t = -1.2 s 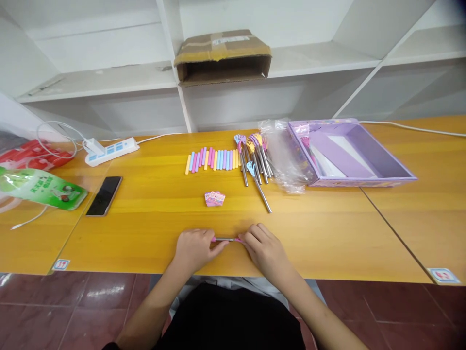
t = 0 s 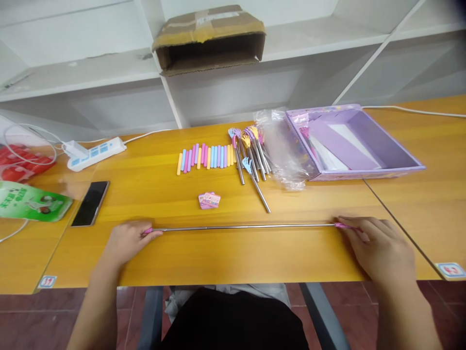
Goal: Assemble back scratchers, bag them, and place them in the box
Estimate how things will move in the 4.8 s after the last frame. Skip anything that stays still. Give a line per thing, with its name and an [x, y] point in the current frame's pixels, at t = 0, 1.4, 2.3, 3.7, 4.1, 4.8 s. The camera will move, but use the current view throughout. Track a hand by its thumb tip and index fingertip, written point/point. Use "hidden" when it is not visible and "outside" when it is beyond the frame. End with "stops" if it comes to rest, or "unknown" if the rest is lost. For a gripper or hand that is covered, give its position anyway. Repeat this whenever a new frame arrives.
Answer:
pink back scratcher: [246, 227] [225, 242] [213, 197] [211, 195] [205, 191] [219, 199]
clear plastic bag: hidden hidden hidden [311, 100] [157, 196] [172, 202]
left hand: [161, 230]/[143, 239] [224, 253]/[205, 251] [205, 208]/[208, 205] [204, 208]/[209, 197] [208, 214]/[213, 201] [219, 230]/[221, 232]
right hand: [341, 222]/[340, 222] [240, 238]/[247, 247] [271, 169]/[281, 152] [300, 152]/[299, 147] [215, 225]/[207, 223] [215, 204]/[215, 205]

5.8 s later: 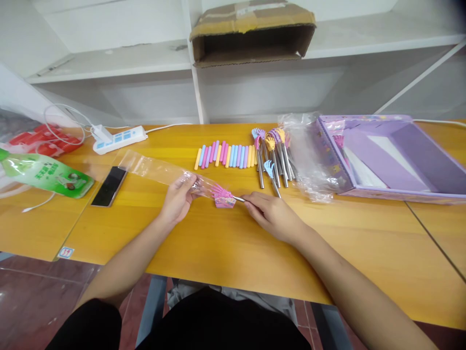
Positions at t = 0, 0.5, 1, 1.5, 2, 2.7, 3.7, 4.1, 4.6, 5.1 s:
pink back scratcher: [240, 199] [222, 197] [208, 190] [203, 192] [204, 195] [206, 197] [215, 224] [208, 241] [214, 266] [214, 267]
clear plastic bag: [166, 173] [179, 180] [181, 181] [196, 189] [196, 193] [197, 190] [216, 217] [210, 241] [216, 262] [216, 263]
pink label card: hidden hidden hidden hidden hidden hidden [226, 195] [226, 195] [228, 196] [224, 208]
left hand: [196, 176]/[197, 179] [208, 186]/[206, 188] [205, 184]/[205, 186] [219, 201]/[218, 202] [225, 209]/[225, 206] [235, 230]/[229, 212] [207, 185]/[203, 173] [209, 185]/[204, 187] [221, 197]/[217, 210] [218, 196]/[224, 208]
right hand: [246, 204]/[238, 205] [242, 206]/[238, 188] [242, 213]/[236, 208] [238, 238]/[232, 205] [238, 213]/[241, 216] [231, 218]/[231, 218] [223, 254]/[230, 258] [230, 215]/[232, 215] [232, 195]/[236, 196] [233, 212]/[234, 214]

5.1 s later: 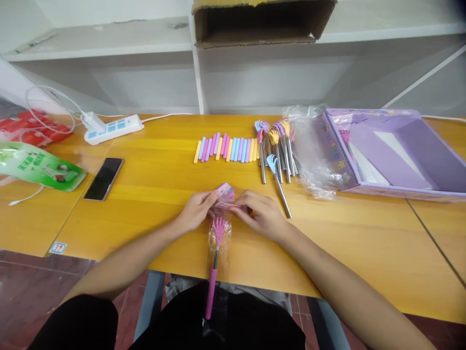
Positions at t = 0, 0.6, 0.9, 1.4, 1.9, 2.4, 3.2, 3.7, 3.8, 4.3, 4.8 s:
pink back scratcher: [215, 264] [217, 265] [217, 264] [217, 265] [218, 265] [218, 265] [218, 260] [228, 235] [238, 222] [301, 182] [351, 150]
clear plastic bag: [217, 261] [219, 262] [219, 262] [219, 262] [221, 263] [220, 262] [220, 258] [228, 230] [242, 215] [303, 178] [352, 148]
pink label card: [226, 204] [231, 195] [230, 194] [229, 201] [233, 203] [231, 206] [227, 199] [219, 178] [242, 162] [299, 135] [342, 114]
left hand: [219, 191]/[225, 204] [232, 211]/[237, 201] [232, 211]/[236, 202] [231, 209]/[235, 204] [233, 220]/[236, 194] [232, 218]/[233, 190] [231, 210]/[231, 204] [216, 191]/[216, 172] [208, 187]/[206, 162] [213, 192]/[221, 175] [214, 193]/[225, 184]
right hand: [236, 209]/[236, 210] [239, 197]/[233, 192] [239, 198]/[231, 190] [237, 201]/[235, 193] [242, 192]/[242, 200] [247, 188]/[245, 204] [234, 213]/[231, 208] [225, 242]/[230, 237] [241, 230]/[242, 225] unknown

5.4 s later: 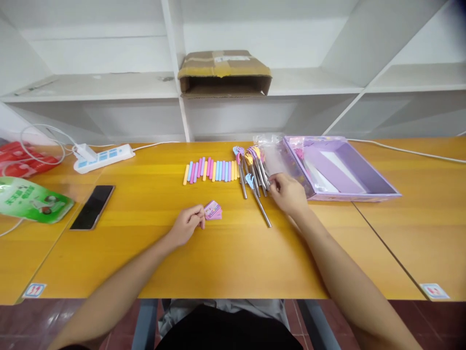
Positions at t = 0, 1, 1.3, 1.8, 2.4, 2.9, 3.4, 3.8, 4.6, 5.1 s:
yellow handle sleeve: [186, 174] [181, 181] [179, 187] [196, 197] [202, 199] [212, 208] [216, 213] [216, 215] [222, 222] [226, 227]
yellow-claw back scratcher: hidden hidden [262, 171] [262, 173] [289, 156] [277, 204] [269, 210] [268, 212] [273, 214] [268, 220]
left hand: [201, 217]/[196, 221] [180, 190]/[181, 187] [177, 196]/[179, 193] [196, 200]/[191, 206] [199, 203]/[197, 208] [207, 212]/[211, 209] [211, 217]/[218, 213] [210, 217]/[217, 213] [215, 226]/[222, 221] [219, 231]/[226, 228]
right hand: [274, 183]/[269, 181] [265, 182]/[266, 178] [267, 182]/[268, 180] [264, 183]/[267, 187] [274, 179]/[274, 180] [261, 193]/[249, 199] [253, 205]/[245, 206] [250, 205]/[242, 205] [255, 206]/[239, 206] [256, 209]/[230, 208]

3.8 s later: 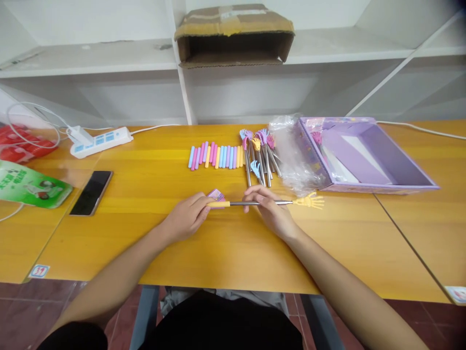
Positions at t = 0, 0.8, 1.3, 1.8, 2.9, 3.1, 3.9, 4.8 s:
yellow handle sleeve: [217, 204] [223, 212] [227, 217] [232, 223] [224, 213] [223, 213] [212, 200] [219, 228]
yellow-claw back scratcher: [275, 203] [281, 206] [275, 212] [269, 220] [252, 212] [250, 214] [237, 193] [247, 221]
left hand: [210, 207]/[218, 202] [215, 217]/[223, 211] [219, 222]/[227, 219] [225, 227]/[231, 227] [217, 217]/[226, 212] [217, 217]/[225, 212] [211, 203]/[217, 200] [220, 239]/[221, 218]
right hand: [255, 195]/[246, 195] [261, 197]/[242, 196] [261, 200]/[232, 198] [247, 210]/[221, 196] [274, 197]/[253, 202] [272, 201]/[252, 208] [250, 196]/[261, 166] [283, 220]/[269, 214]

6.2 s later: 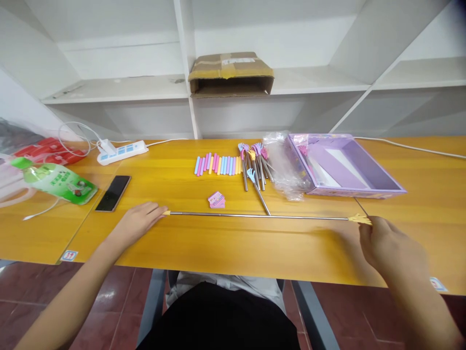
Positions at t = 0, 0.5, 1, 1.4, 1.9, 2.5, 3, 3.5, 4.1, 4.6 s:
yellow handle sleeve: [166, 213] [217, 219] [208, 222] [196, 210] [179, 210] [159, 210] [161, 208] [170, 210] [218, 229] [218, 232]
yellow-claw back scratcher: [262, 216] [235, 216] [225, 223] [236, 211] [235, 218] [250, 214] [255, 213] [253, 214] [235, 228] [235, 232]
left hand: [163, 217]/[166, 212] [214, 223]/[213, 219] [206, 225]/[203, 226] [192, 212]/[187, 215] [198, 219]/[195, 219] [159, 211]/[154, 215] [159, 211]/[158, 209] [170, 213]/[171, 209] [216, 233]/[214, 233] [216, 233]/[212, 235]
right hand: [363, 226]/[366, 232] [263, 219]/[263, 224] [250, 226]/[254, 234] [282, 216]/[285, 224] [283, 223]/[286, 231] [343, 225]/[352, 230] [353, 225]/[357, 226] [335, 223]/[339, 227] [258, 233]/[262, 242] [257, 236]/[260, 243]

